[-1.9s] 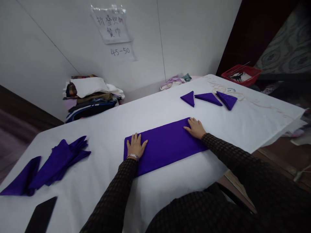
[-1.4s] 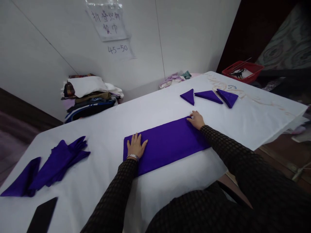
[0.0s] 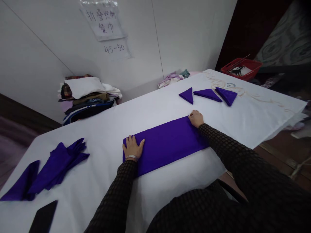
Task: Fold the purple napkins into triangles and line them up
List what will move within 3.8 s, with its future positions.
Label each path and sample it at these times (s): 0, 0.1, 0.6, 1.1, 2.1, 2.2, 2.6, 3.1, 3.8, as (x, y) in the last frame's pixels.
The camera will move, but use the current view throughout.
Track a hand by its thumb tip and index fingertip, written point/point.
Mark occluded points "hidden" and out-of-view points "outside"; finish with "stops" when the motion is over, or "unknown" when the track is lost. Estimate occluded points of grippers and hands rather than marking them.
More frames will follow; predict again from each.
left hand: (143, 140)/(134, 136) (143, 140)/(134, 136) (143, 139)/(134, 136) (143, 140)/(134, 136) (136, 138)/(128, 137) (128, 141)/(119, 140) (153, 154)/(144, 146) (146, 156)/(141, 146) (150, 152)/(141, 145)
right hand: (189, 116)/(189, 116) (187, 117)/(187, 113) (153, 142)/(153, 131) (182, 122)/(184, 116) (183, 123)/(185, 116) (183, 123)/(185, 116) (183, 122)/(185, 116) (140, 156)/(142, 143) (191, 137)/(194, 126)

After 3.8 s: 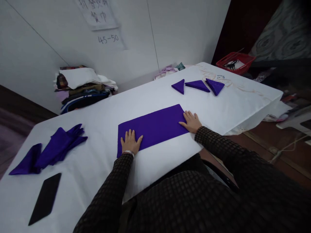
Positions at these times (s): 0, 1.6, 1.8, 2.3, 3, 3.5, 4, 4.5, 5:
left hand: (141, 136)/(134, 131) (120, 147)/(112, 146) unknown
right hand: (178, 122)/(182, 114) (184, 122)/(185, 115) (170, 124)/(173, 115) (132, 148)/(133, 136) (183, 123)/(185, 116) (185, 124)/(186, 116) (183, 124)/(185, 116) (143, 141)/(144, 130) (185, 123)/(187, 115)

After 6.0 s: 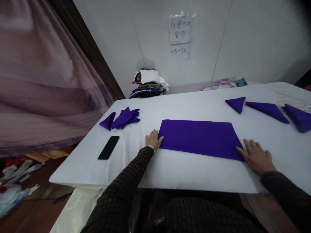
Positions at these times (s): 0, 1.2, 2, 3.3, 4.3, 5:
left hand: (163, 136)/(158, 131) (163, 123)/(163, 124) (162, 123)/(162, 121) (176, 126)/(172, 120) (187, 141)/(182, 133) (217, 144)/(208, 134)
right hand: (239, 148)/(243, 140) (220, 151)/(221, 139) (221, 151)/(222, 141) (224, 125)/(232, 121) (231, 146)/(236, 139) (235, 148)/(237, 140)

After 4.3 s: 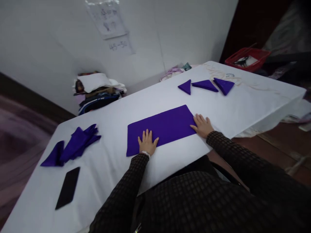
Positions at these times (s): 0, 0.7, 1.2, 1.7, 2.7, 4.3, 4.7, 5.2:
left hand: (157, 137)/(151, 131) (180, 128)/(172, 123) unknown

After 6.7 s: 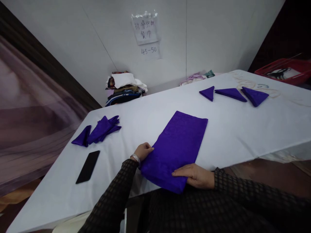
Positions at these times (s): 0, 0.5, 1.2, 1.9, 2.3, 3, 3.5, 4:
purple cloth napkin: (177, 146) (184, 137) (188, 133) (189, 130) stops
left hand: (154, 148)/(151, 150) (155, 133)/(160, 140) (170, 129)/(168, 131) (172, 123)/(171, 119) (172, 124)/(171, 119) (171, 124)/(170, 119) (198, 145)/(198, 134) (209, 163)/(210, 147)
right hand: (183, 179)/(170, 177) (196, 132)/(192, 134) (200, 127)/(199, 127) (203, 123)/(201, 121) (203, 124)/(201, 119) (206, 125)/(208, 116) stops

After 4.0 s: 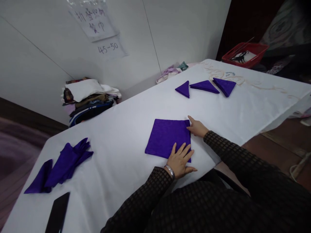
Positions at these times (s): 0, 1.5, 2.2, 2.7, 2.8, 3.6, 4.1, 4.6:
left hand: (197, 171)/(195, 151) (197, 171)/(195, 151) (177, 155)/(180, 145) (163, 147)/(155, 138) (156, 144)/(148, 138) (175, 152)/(169, 140) (176, 152)/(169, 140) (185, 163)/(181, 148)
right hand: (187, 128)/(188, 117) (176, 132)/(174, 122) (174, 156)/(169, 142) (176, 169)/(170, 153) (175, 169)/(170, 153) (175, 154)/(172, 138) (183, 130)/(183, 121) (187, 122)/(185, 118)

